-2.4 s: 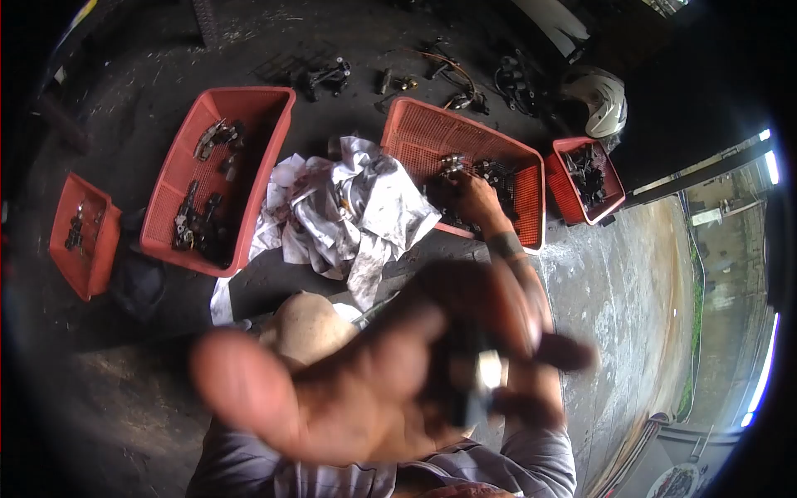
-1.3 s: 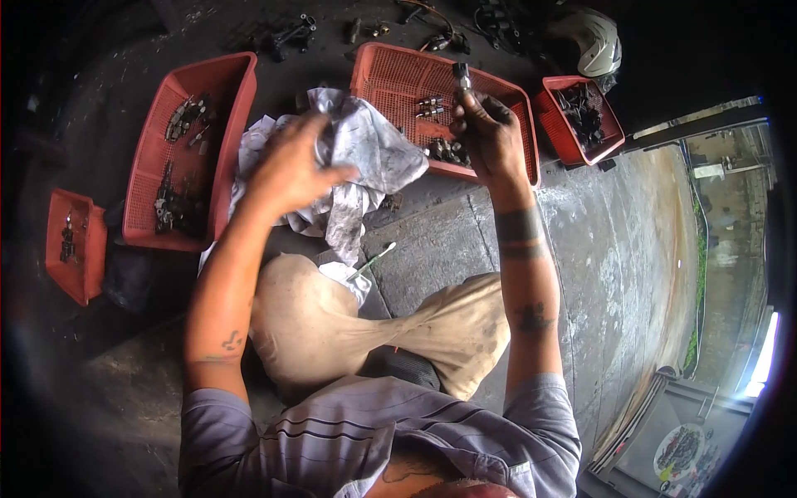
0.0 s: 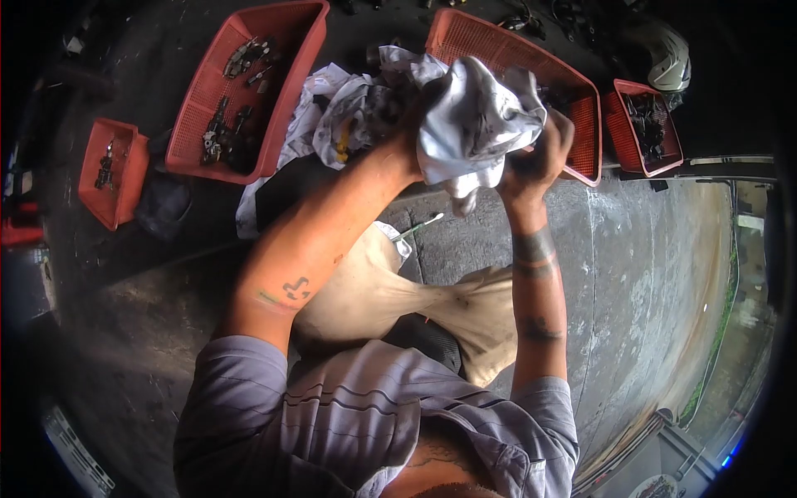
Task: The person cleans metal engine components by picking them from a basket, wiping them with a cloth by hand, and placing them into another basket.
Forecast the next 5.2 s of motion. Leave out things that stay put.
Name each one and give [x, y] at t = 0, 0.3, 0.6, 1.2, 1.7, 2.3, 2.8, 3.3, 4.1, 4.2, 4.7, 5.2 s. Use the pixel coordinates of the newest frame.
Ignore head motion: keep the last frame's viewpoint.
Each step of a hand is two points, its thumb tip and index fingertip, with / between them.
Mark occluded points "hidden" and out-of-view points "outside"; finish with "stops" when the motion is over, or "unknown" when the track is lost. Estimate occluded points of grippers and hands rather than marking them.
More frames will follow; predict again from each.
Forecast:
stained white cloth: [461, 124] [439, 120] [455, 129] [454, 115] [435, 112] [435, 123] [411, 109] [386, 117] [386, 117] [386, 117] [386, 117] [393, 124]
threaded metal sensor with black plug: hidden hidden hidden hidden hidden hidden [531, 134] [492, 107] [557, 380] [556, 363] [255, 34] hidden
left hand: [502, 138]/[520, 113] [492, 118]/[502, 101] [481, 118]/[481, 102] [449, 90]/[451, 82] [427, 55]/[452, 67] [415, 68]/[433, 62] [395, 86]/[406, 21] [484, 130]/[499, 80] [570, 381]/[602, 408] [576, 367]/[610, 390] [264, 33]/[256, 20] [370, 72]/[365, 53]
right hand: [493, 126]/[528, 99] [490, 129]/[512, 79] [519, 118]/[526, 90] [508, 92]/[509, 85] [498, 99]/[502, 91] [491, 99]/[499, 68] [499, 132]/[535, 99] [497, 127]/[512, 98] [555, 127]/[553, 124] [553, 130]/[548, 126] [560, 129]/[555, 120] [557, 128]/[553, 122]

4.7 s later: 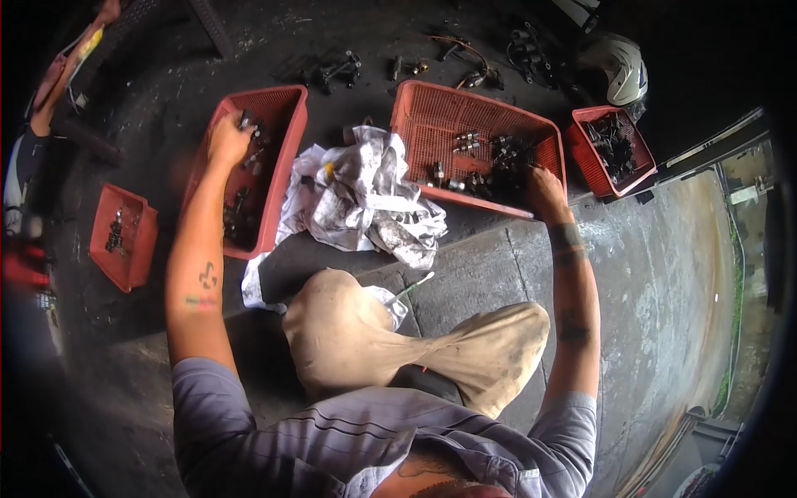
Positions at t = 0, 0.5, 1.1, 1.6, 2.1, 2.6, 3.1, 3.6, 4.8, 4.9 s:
stained white cloth: [361, 197] [368, 200] [384, 154] [387, 188] [427, 166] [425, 183] [426, 179] [415, 180] [396, 221] [391, 224]
round metal engine sensor: hidden hidden [509, 155] [484, 163] [500, 160] [475, 193] [459, 193] [451, 192] [431, 173] [429, 177]
left hand: [253, 121]/[245, 108] [343, 157]/[337, 140] [366, 126]/[371, 93] [452, 158]/[464, 166] [426, 156]/[434, 137] [450, 182]/[461, 173] [432, 166]/[439, 147] [445, 170]/[453, 167] [448, 199]/[452, 136] [456, 204]/[454, 137]
right hand: [524, 175]/[519, 167] [521, 174]/[518, 168] [501, 161]/[503, 145] [480, 166]/[479, 154] [494, 169]/[509, 148] [462, 191]/[483, 168] [460, 196]/[468, 169] [454, 194]/[465, 169] [457, 150]/[441, 168] [463, 148]/[443, 164]

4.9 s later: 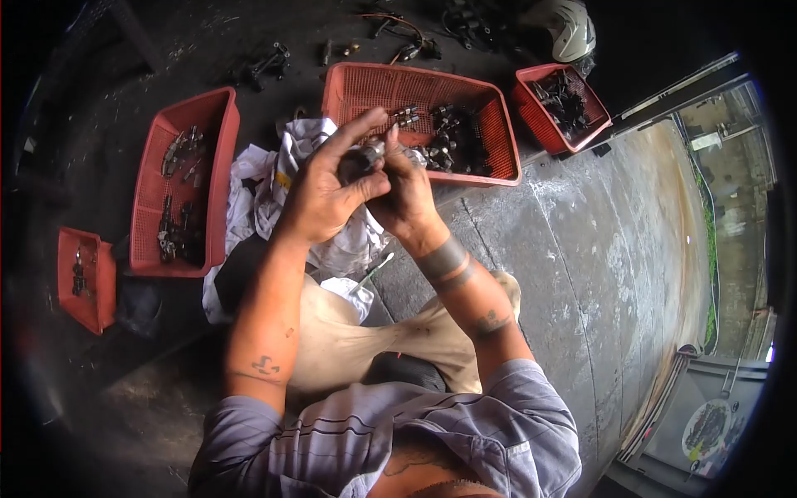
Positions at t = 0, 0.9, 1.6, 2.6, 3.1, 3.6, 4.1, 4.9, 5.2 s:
stained white cloth: [326, 218] [341, 211] [341, 211] [370, 206] [357, 211] [371, 205] [354, 223] [301, 193] [323, 200]
round metal engine sensor: [361, 161] [311, 135] hidden hidden hidden hidden hidden hidden hidden
dark sensor with orange connector: hidden hidden hidden [395, 145] [376, 147] [381, 128] [335, 158] hidden hidden
left hand: [392, 184]/[381, 114] [333, 139]/[319, 109] [260, 132]/[246, 113] [360, 131]/[370, 102] [331, 133]/[335, 128] [371, 154]/[368, 96] [294, 114]/[324, 128] [179, 118]/[185, 119] [288, 161]/[269, 127]
right hand: [395, 124]/[375, 144] [463, 140]/[459, 119] [468, 133]/[471, 135] [389, 148]/[388, 114] [376, 151]/[386, 119] [383, 134]/[388, 126] [372, 158]/[391, 135] [430, 149]/[429, 140] [448, 143]/[454, 134]

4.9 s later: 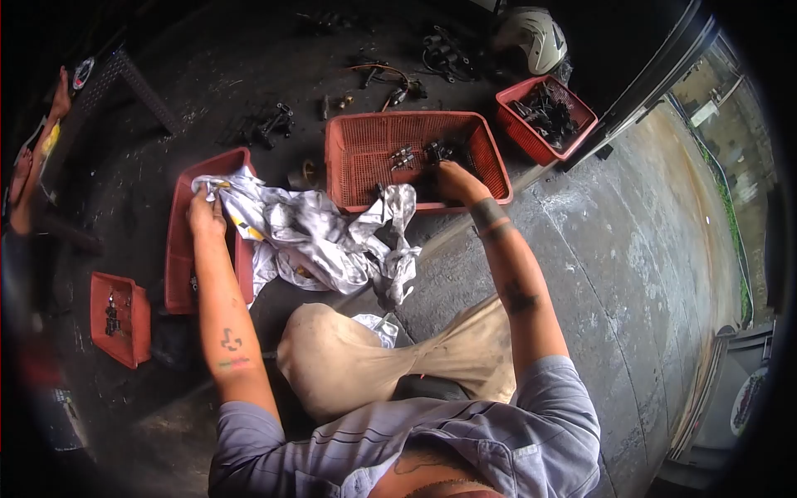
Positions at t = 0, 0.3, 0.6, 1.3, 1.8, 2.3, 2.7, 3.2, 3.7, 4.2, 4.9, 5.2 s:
stained white cloth: [318, 237] [333, 238] [340, 239] [339, 232] [349, 218] [343, 207] [352, 211] [350, 218] [337, 224] [341, 220] [322, 217] [319, 219]
left hand: [202, 176]/[207, 177] [300, 208]/[281, 180] [303, 230]/[307, 204] [303, 230]/[300, 200] [300, 189]/[294, 152] [325, 193]/[323, 172] [335, 174]/[342, 161] [359, 187]/[357, 171] [332, 186]/[337, 173] [363, 215]/[367, 187] [356, 209]/[359, 182] [361, 206]/[361, 190]
right hand: [428, 183]/[427, 175] [442, 174]/[448, 165] [443, 180]/[451, 172] [431, 174]/[443, 163] [364, 185]/[362, 171] [349, 219]/[351, 192] [372, 210]/[374, 193] [373, 187]/[367, 183] [371, 191]/[371, 162] [401, 202]/[393, 177] [385, 205]/[387, 190] [384, 200]/[391, 190]

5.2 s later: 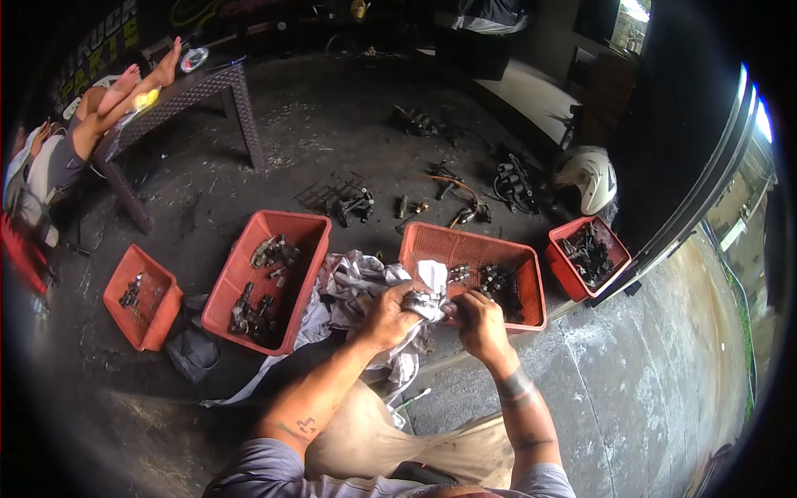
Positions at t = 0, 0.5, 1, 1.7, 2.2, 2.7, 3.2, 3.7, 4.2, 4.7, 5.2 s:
stained white cloth: [392, 309] [391, 319] [389, 325] [386, 321] [384, 327] [373, 328] [363, 310] [369, 316] stops
metal sensor with black socket: hidden hidden [450, 314] [448, 309] [447, 306] [402, 308] [388, 310] [384, 298] [387, 428] [317, 289] hidden
left hand: [428, 309]/[433, 296] [414, 319]/[429, 299] [418, 317]/[429, 303] [383, 295]/[379, 251] [402, 305]/[404, 290] [398, 305]/[391, 302] [366, 274]/[361, 262] [398, 308]/[401, 294] [402, 417]/[402, 409] [308, 287]/[306, 273] [287, 258]/[275, 244]
right hand: [448, 309]/[456, 303] [449, 327]/[449, 304] [438, 334]/[449, 307] [470, 310]/[489, 272] [449, 306]/[467, 270] [406, 311]/[419, 305] [387, 312]/[389, 317] [450, 296]/[456, 277] [508, 313]/[501, 305] [507, 303]/[503, 294] [501, 304]/[497, 295]

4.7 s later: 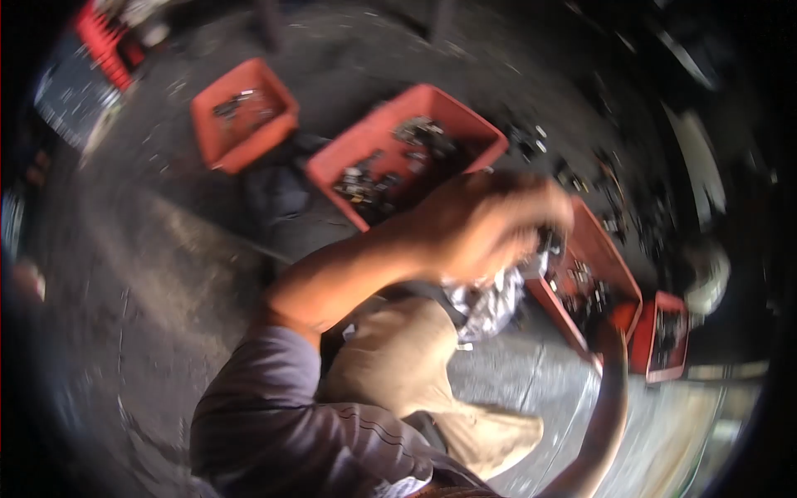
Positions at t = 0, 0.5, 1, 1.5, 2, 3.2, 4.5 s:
stained white cloth: [486, 293] [486, 293] [483, 257] [448, 303] [466, 299] [545, 304] [654, 372]
left hand: [536, 231]/[547, 216] [448, 152]/[441, 129] [496, 253]/[493, 239] [524, 204]/[528, 175] [519, 221]/[516, 223] [608, 235]/[604, 235] [600, 273]/[618, 267]
right hand: [594, 328]/[596, 318] [592, 326]/[594, 316] [592, 327]/[595, 319] [594, 327]/[597, 320] [600, 329]/[601, 323] [612, 269]/[605, 254] [639, 269]/[639, 271]

